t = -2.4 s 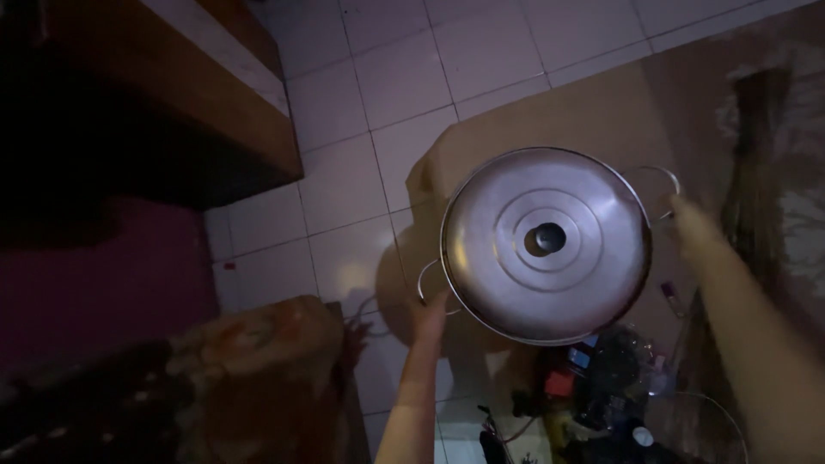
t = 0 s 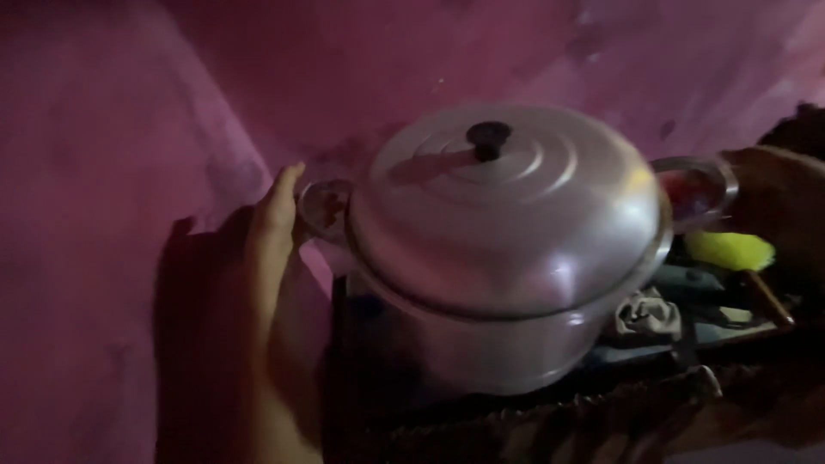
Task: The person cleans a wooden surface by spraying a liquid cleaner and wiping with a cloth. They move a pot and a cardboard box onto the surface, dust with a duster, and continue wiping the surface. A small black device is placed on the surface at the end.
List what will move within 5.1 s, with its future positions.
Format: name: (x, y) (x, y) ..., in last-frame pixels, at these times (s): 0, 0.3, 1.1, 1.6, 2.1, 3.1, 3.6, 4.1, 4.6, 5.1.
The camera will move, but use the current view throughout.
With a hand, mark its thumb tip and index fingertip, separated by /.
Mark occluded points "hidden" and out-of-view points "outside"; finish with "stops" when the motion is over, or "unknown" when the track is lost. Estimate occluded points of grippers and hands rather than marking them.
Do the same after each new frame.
aluminium pot with lid: (505, 245) (434, 271) (405, 270) (396, 272) (395, 277) (397, 264) stops
red, blue and yellow duster: (709, 226) (709, 226) (709, 226) (709, 226) (709, 226) (715, 170) (450, 261) (342, 257) (369, 187) (333, 339)
left hand: (299, 166)/(322, 181) (287, 230)/(291, 236) (285, 257)/(262, 270) (359, 256)/(298, 251) (449, 269)/(419, 247) (706, 279)/(694, 265) (478, 341)/(465, 329) (387, 380)/(374, 371) (368, 376)/(362, 371) (339, 394)/(333, 389)

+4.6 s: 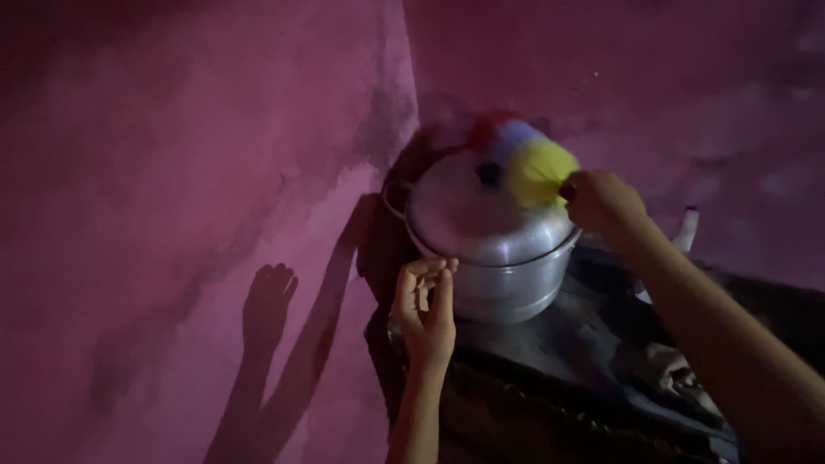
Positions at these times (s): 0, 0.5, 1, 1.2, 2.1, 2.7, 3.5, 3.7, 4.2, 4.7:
red, blue and yellow duster: (522, 152) (433, 246) (485, 202) (610, 154) (510, 261) outside outside stops
left hand: (445, 270)/(444, 264) (423, 264)/(421, 259) (459, 250)/(457, 246) (466, 248)/(465, 242) (522, 261)/(519, 252) (816, 375)/(820, 361) outside outside outside outside
right hand: (568, 193)/(566, 190) (533, 274)/(515, 259) (598, 285)/(582, 254) (644, 257)/(649, 237) (614, 379)/(603, 344) outside outside outside outside outside

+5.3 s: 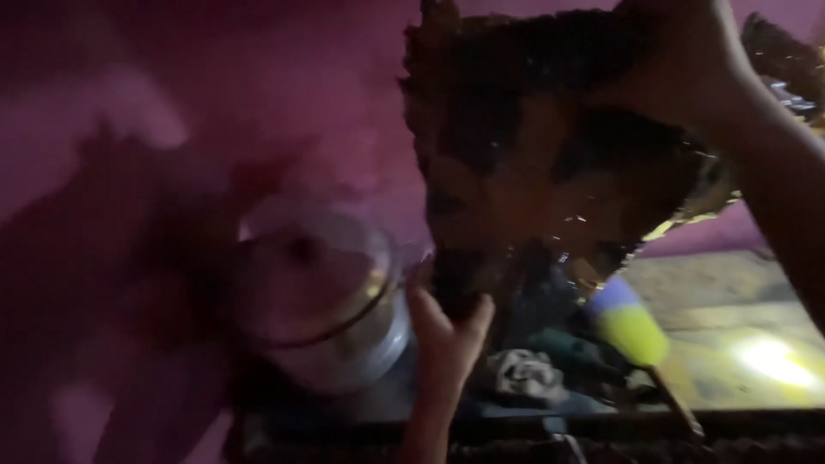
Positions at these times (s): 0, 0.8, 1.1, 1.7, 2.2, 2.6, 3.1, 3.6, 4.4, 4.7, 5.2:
box wrapped in black plastic and brown tape: (567, 155) (251, 231) (256, 230) (293, 220) (263, 237) (289, 231) (318, 232) stops
green angle grinder: (549, 346) (549, 346) (549, 346) (549, 346) (549, 346) (549, 346) (549, 346) (601, 344) (616, 346) (645, 334) (666, 295)
left hand: (485, 299)/(434, 258) (231, 355)/(151, 336) (222, 343)/(165, 333) (316, 312)/(302, 297) (354, 307)/(333, 289) (353, 290)/(332, 278) (531, 346)/(523, 332) (602, 393)/(595, 376) (605, 415)/(597, 396) (611, 415)/(597, 386) (641, 316)/(611, 293)
right hand: (587, 101)/(618, 35) (212, 180)/(217, 135) (251, 207)/(219, 134) (370, 193)/(414, 172) (391, 210)/(393, 198) (526, 283)/(515, 275) (616, 379)/(603, 328) (635, 390)/(627, 335) (643, 390)/(637, 340) (677, 382)/(669, 328) (685, 353)/(677, 295)

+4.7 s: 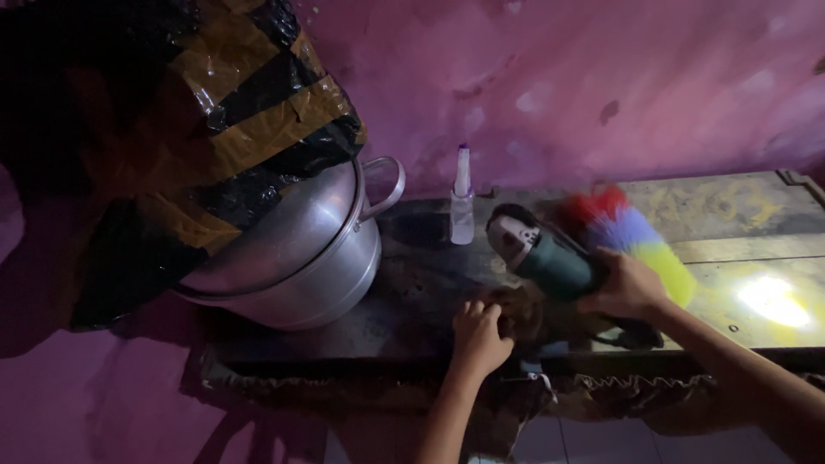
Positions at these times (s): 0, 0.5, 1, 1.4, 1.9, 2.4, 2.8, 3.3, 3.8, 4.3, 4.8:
green angle grinder: (554, 262) (564, 223) (459, 224) (397, 240) (372, 239) (375, 245) (378, 251) (388, 254) stops
small black adapter with cable: (514, 232) (514, 232) (514, 232) (514, 232) (514, 232) (514, 232) (514, 232) (514, 232) (505, 245) (441, 296) (415, 283)
left hand: (513, 335)/(506, 308) (551, 243)/(530, 218) (451, 275)/(469, 264) (419, 312)/(408, 283) (375, 311)/(371, 300) (374, 286)/(368, 285) (372, 287)/(365, 285) (380, 277)/(359, 267) (406, 285)/(399, 270) (387, 289)/(384, 280) (396, 295)/(395, 285)
right hand: (579, 308)/(587, 256) (577, 283)/(586, 223) (458, 257)/(478, 236) (385, 262)/(409, 260) (350, 257)/(389, 254) (360, 265)/(397, 254) (393, 278)/(425, 257) (489, 246)/(540, 227) (491, 254)/(509, 238) (427, 308)/(444, 285) (408, 285)/(428, 273)

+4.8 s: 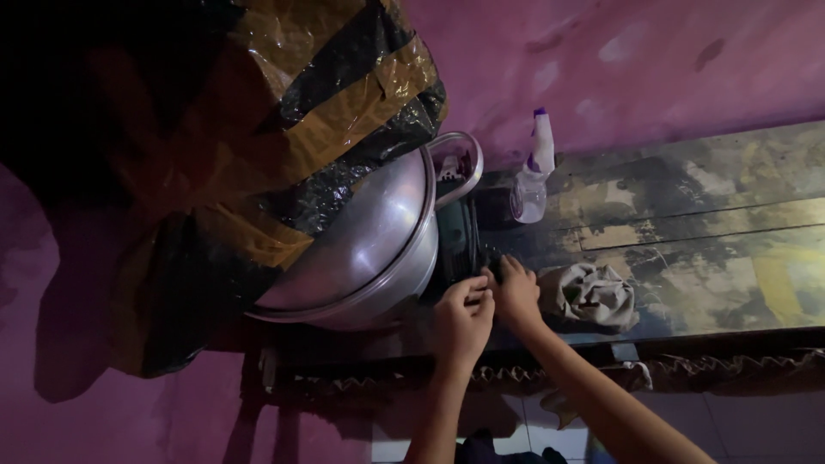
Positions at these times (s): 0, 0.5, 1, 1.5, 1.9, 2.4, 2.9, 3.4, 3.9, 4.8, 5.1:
red, blue and yellow duster: (601, 450) (601, 450) (601, 450) (601, 450) (601, 450) outside outside outside outside outside (766, 198)
small black adapter with cable: (498, 268) (513, 274) hidden hidden hidden hidden hidden hidden hidden hidden hidden
left hand: (488, 291)/(484, 278) (556, 300)/(555, 287) outside outside outside outside outside outside outside outside outside
right hand: (488, 270)/(508, 253) (563, 307)/(562, 285) outside outside outside outside outside outside outside outside outside

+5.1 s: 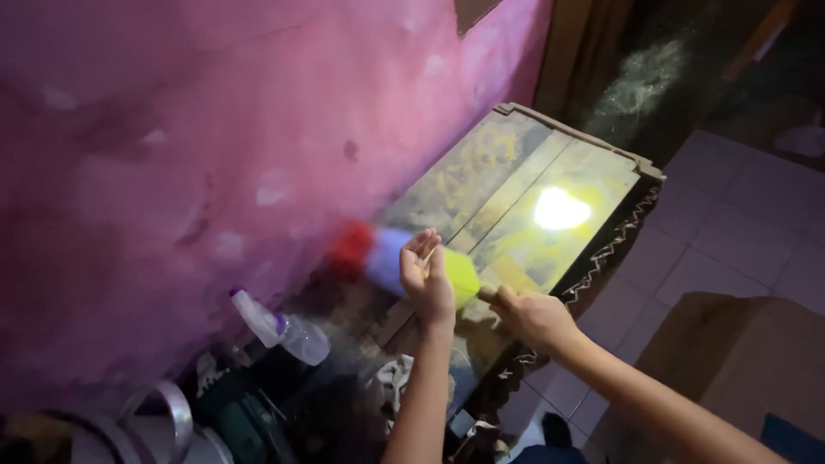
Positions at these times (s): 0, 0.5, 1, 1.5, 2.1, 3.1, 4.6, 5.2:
red, blue and yellow duster: (397, 262) (490, 152) (623, 76) (598, 131) (718, 148) (627, 165) (389, 262) (481, 142)
spray bottle with purple nozzle: (281, 329) (281, 329) (281, 329) (281, 329) (281, 329) (281, 329) (326, 275) (428, 202)
left hand: (437, 248)/(429, 235) (440, 227)/(432, 217) (479, 200)/(473, 190) (500, 189)/(495, 178) (522, 197)/(519, 186) (462, 240)/(457, 228) (341, 275)/(316, 273) (442, 208)/(421, 197)
right hand: (503, 299)/(508, 287) (544, 230)/(550, 233) (612, 150)/(623, 161) (625, 200)/(639, 213) (688, 237)/(705, 253) (624, 249)/(645, 260) (478, 291)/(491, 285) (517, 213)/(533, 215)

